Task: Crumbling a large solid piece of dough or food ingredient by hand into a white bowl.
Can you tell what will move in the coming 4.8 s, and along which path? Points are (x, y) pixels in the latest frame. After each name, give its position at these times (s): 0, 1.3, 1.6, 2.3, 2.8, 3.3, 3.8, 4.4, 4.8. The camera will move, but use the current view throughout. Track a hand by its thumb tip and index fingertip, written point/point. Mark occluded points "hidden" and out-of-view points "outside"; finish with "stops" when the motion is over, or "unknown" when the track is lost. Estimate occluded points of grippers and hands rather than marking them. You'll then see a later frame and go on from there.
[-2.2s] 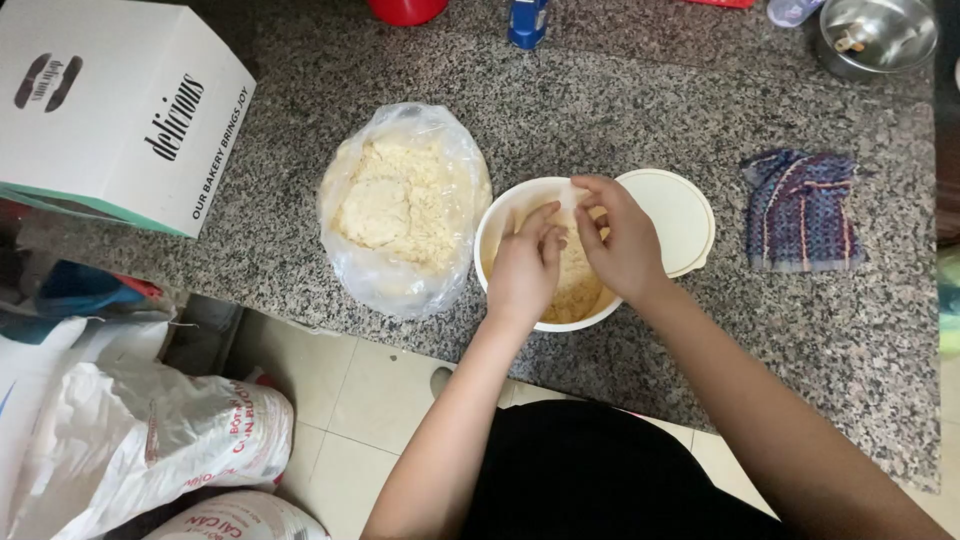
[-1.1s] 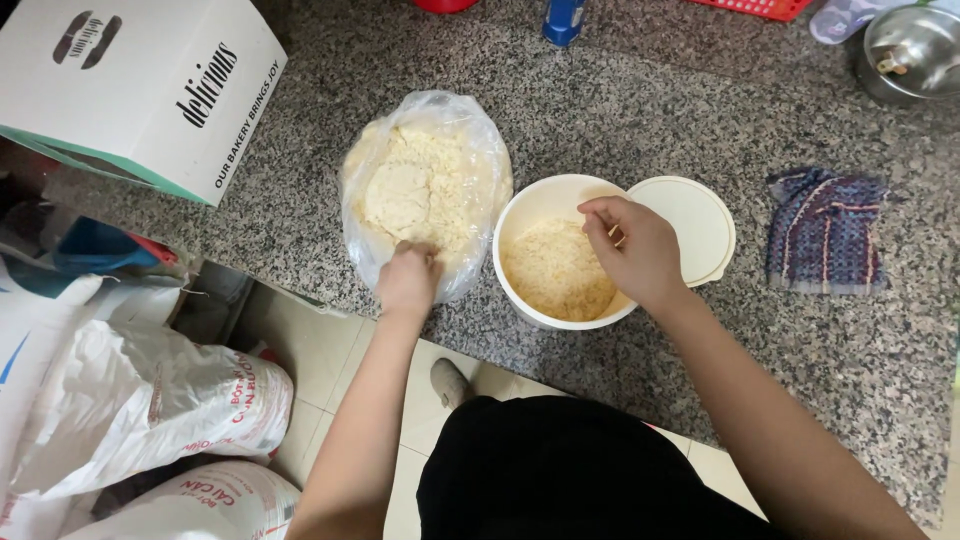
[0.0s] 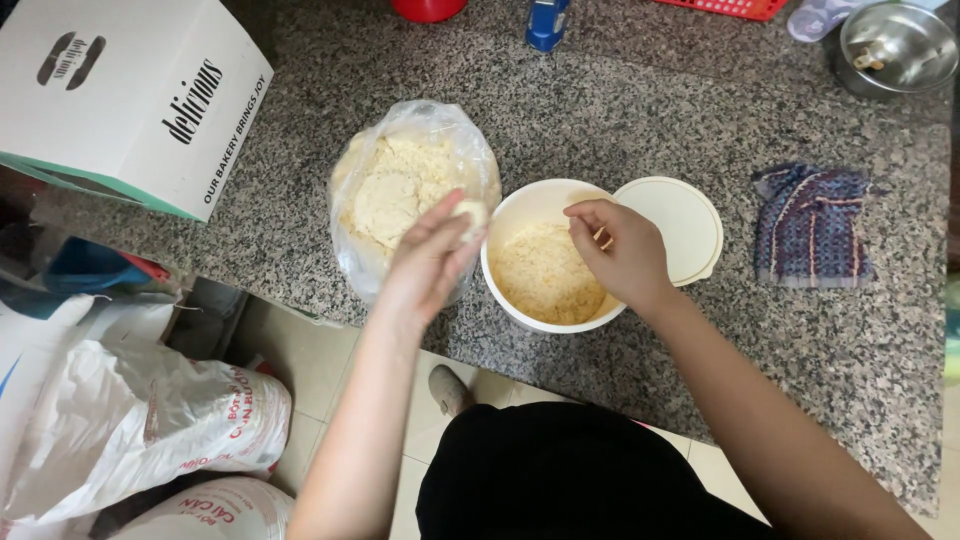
small pale lump of dough: (471, 216) (532, 221) (539, 220) (538, 225) (550, 225) (537, 231) (535, 233) (530, 230) (537, 219)
left hand: (460, 217)/(458, 194) (538, 218)/(523, 209) (547, 218)/(529, 208) (545, 217)/(545, 211) (557, 216)/(559, 220) (560, 224)/(558, 219) (556, 226)/(557, 223) (548, 218)/(548, 217) (531, 209)/(545, 207)
right hand: (575, 227)/(571, 219) (577, 214)/(578, 228) (564, 231)/(564, 223) (583, 216)/(582, 213) (569, 230)/(568, 220) (573, 224)/(572, 218) (568, 225)/(571, 221) (585, 212)/(579, 213) (592, 211)/(585, 199)

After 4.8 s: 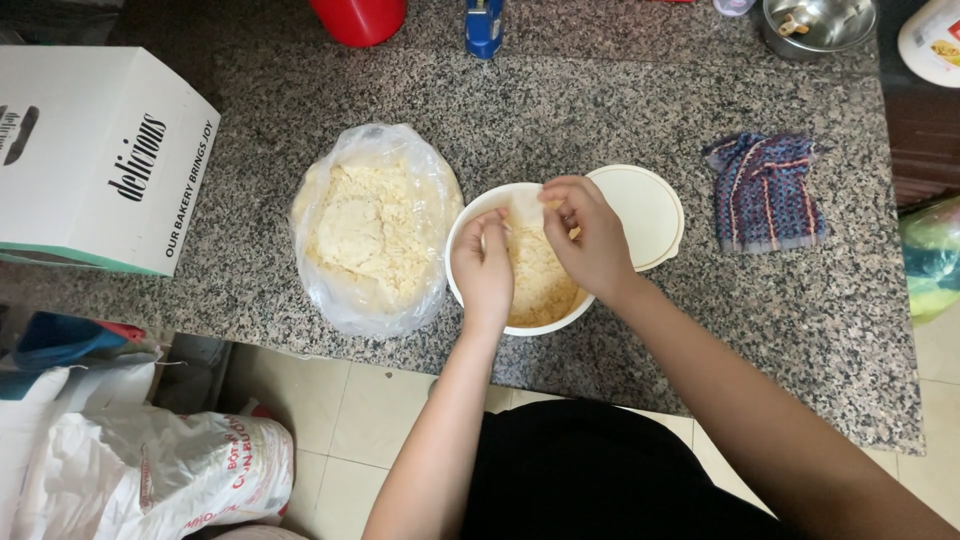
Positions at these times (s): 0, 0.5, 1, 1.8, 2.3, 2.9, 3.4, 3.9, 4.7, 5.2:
small pale lump of dough: (499, 228) (507, 233) (495, 231) (501, 232) (498, 228) (505, 228) (507, 227) (498, 225) (500, 224) (478, 228)
left hand: (491, 220)/(505, 214) (503, 227)/(504, 209) (501, 228)/(493, 206) (482, 229)/(491, 205) (493, 237)/(489, 207) (506, 235)/(496, 207) (506, 235)/(499, 210) (502, 233)/(493, 210) (503, 234)/(494, 213) (482, 232)/(481, 210)
right hand: (551, 211)/(543, 201) (528, 228)/(527, 219) (528, 238)/(534, 210) (522, 240)/(523, 225) (546, 219)/(548, 219) (538, 223)/(538, 220) (527, 235)/(529, 224) (549, 212)/(550, 221) (547, 217)/(546, 215) (566, 199)/(560, 199)

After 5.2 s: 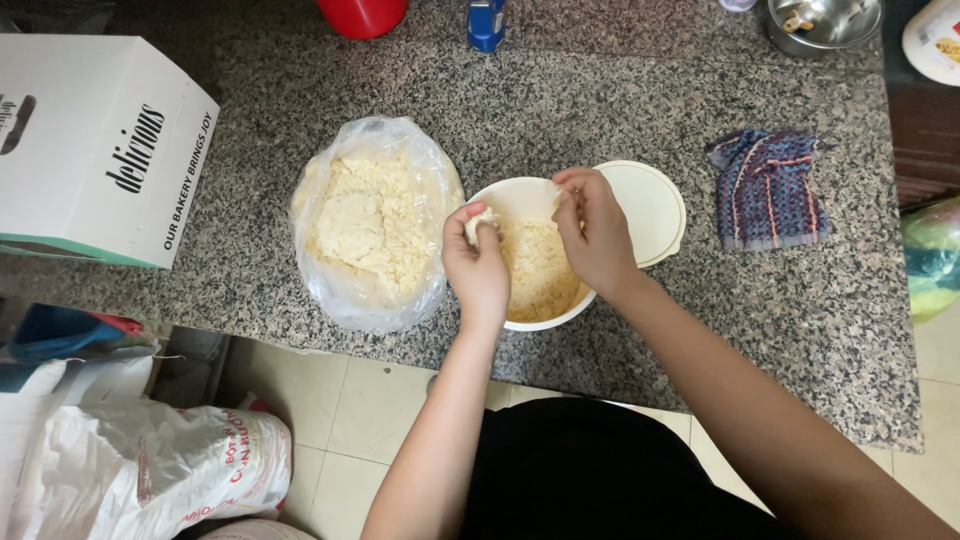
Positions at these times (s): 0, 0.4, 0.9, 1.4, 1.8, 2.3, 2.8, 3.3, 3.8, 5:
small pale lump of dough: (480, 224) (497, 231) (509, 236) (503, 235) (503, 235) (504, 236) (489, 234) (503, 235) stops
left hand: (484, 227)/(483, 205) (521, 222)/(514, 204) (531, 228)/(532, 215) (523, 225)/(523, 220) (527, 223)/(526, 217) (526, 226)/(524, 221) (505, 220)/(504, 217) (527, 223)/(524, 217) stops
right hand: (570, 196)/(564, 195) (549, 202)/(545, 204) (541, 209)/(540, 216) (543, 207)/(537, 209) (534, 220)/(536, 214) (536, 219)/(533, 215) (564, 198)/(561, 195) (537, 215)/(535, 210) (535, 221)/(532, 211) (534, 221)/(531, 219)

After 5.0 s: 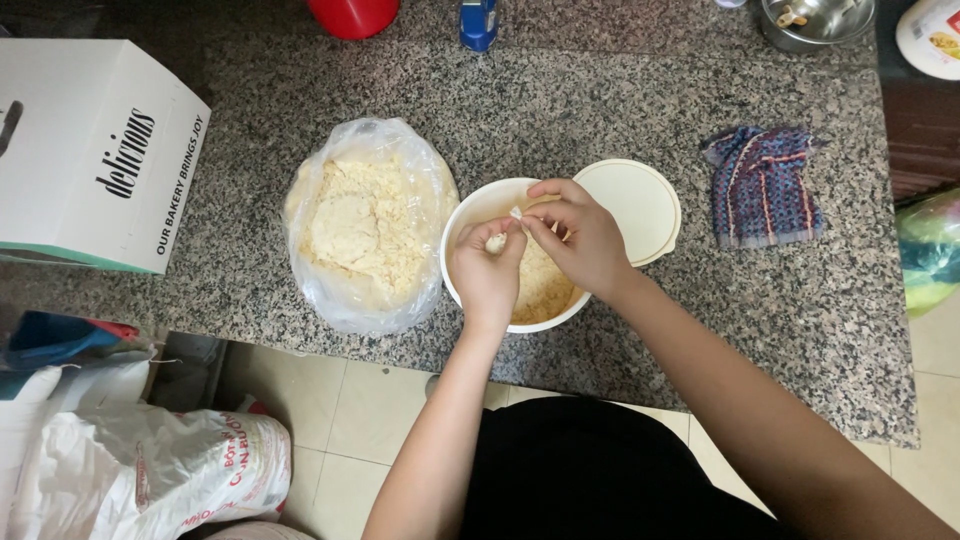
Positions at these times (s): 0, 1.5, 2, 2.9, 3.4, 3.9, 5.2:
left hand: (518, 230)/(516, 225) (514, 225)/(508, 215) (485, 218)/(505, 203) (498, 229)/(493, 200) (514, 229)/(502, 200) (505, 227)/(511, 216) (512, 230)/(512, 225)
right hand: (529, 224)/(526, 222) (542, 212)/(542, 197) (529, 218)/(526, 211) (548, 207)/(549, 204) (527, 228)/(526, 220) (537, 212)/(534, 209) (548, 212)/(550, 209)

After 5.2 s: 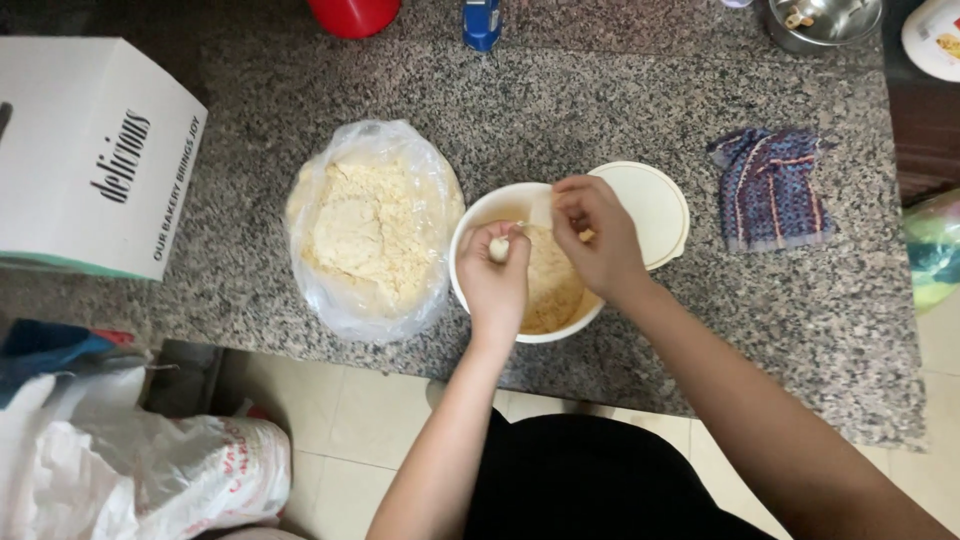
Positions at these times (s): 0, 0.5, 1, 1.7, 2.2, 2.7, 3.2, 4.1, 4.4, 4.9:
small pale lump of dough: (499, 247) (516, 250) (533, 243) (525, 257) (537, 271) (535, 272) (528, 272) (536, 271) (527, 271) (546, 262)
left hand: (519, 235)/(519, 229) (531, 245)/(535, 232) (529, 253)/(520, 215) (529, 258)/(536, 237) (556, 256)/(552, 252) (549, 256)/(548, 255) (541, 256)/(542, 254) (553, 255)/(550, 255) (545, 253)/(542, 253) (522, 246)/(534, 234)
right hand: (555, 216)/(557, 214) (550, 234)/(551, 225) (556, 242)/(557, 233) (585, 241)/(583, 241) (571, 246)/(564, 247) (567, 251)/(559, 244) (582, 234)/(576, 227) (567, 252)/(564, 244) (583, 229)/(578, 226) (569, 251)/(558, 239)

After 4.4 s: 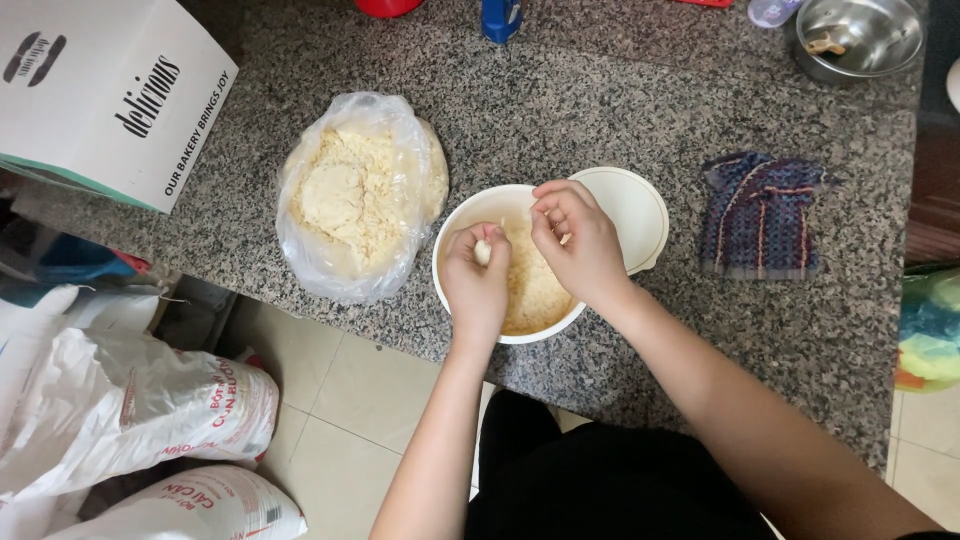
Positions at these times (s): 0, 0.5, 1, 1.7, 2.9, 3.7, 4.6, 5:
left hand: (501, 236)/(501, 236) (476, 223)/(495, 216) (487, 251)/(482, 209) (486, 252)/(481, 212) (483, 250)/(482, 218) (485, 250)/(483, 215) (518, 251)/(522, 242) (475, 248)/(487, 222)
right hand: (542, 218)/(537, 215) (525, 238)/(515, 224) (518, 247)/(516, 237) (519, 247)/(516, 236) (518, 246)/(517, 236) (523, 235)/(521, 231) (539, 216)/(534, 213) (546, 217)/(537, 199)

